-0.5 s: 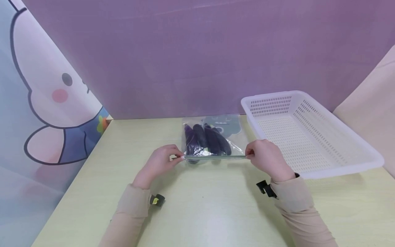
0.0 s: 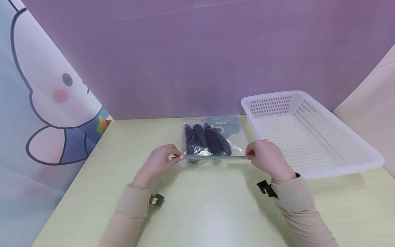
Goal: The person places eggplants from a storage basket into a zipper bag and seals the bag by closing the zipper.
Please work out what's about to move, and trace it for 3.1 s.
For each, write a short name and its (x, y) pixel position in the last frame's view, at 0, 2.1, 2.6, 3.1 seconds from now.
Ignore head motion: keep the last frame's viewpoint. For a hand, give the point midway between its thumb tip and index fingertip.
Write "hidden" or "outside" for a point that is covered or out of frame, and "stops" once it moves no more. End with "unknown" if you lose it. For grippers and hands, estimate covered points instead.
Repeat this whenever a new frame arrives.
right hand: (248, 157) (248, 158) (247, 158) (252, 164)

